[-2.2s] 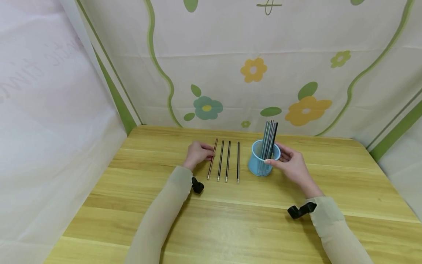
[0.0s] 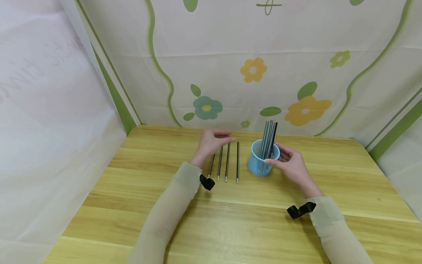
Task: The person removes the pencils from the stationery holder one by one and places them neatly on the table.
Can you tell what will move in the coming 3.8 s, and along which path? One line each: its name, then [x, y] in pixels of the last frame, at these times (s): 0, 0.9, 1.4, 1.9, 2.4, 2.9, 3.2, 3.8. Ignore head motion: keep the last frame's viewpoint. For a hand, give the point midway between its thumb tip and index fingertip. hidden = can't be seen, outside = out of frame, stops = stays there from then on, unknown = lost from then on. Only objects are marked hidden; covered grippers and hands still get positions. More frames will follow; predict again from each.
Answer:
teal pencil: hidden hidden [264, 139] [265, 138] [264, 136] [258, 129] [253, 122] [231, 120]
left hand: [233, 136] [262, 137] [266, 140] [267, 139] [267, 135] [261, 123] [255, 115] [232, 112]

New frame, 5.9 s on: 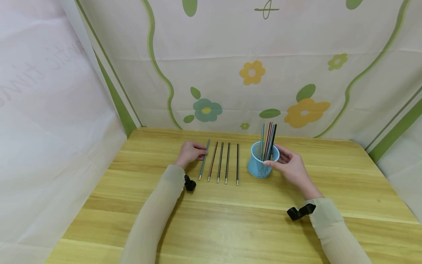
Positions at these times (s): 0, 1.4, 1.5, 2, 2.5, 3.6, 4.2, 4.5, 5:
left hand: [207, 151] [207, 151] [206, 149] [207, 142] [214, 139] [243, 139] [255, 141] [260, 141] [265, 142]

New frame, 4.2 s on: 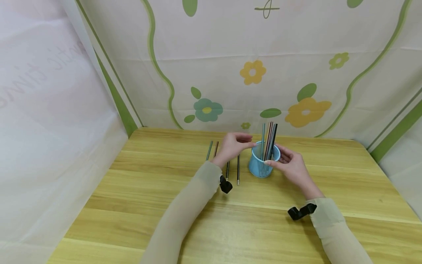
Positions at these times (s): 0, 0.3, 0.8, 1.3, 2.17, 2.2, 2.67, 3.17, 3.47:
teal pencil: [262, 142] [262, 142] [263, 141] [263, 140] [262, 137] [262, 136] [260, 133] [258, 130] hidden
left hand: [256, 141] [260, 141] [265, 142] [265, 141] [265, 135] [265, 135] [262, 129] [260, 124] unknown

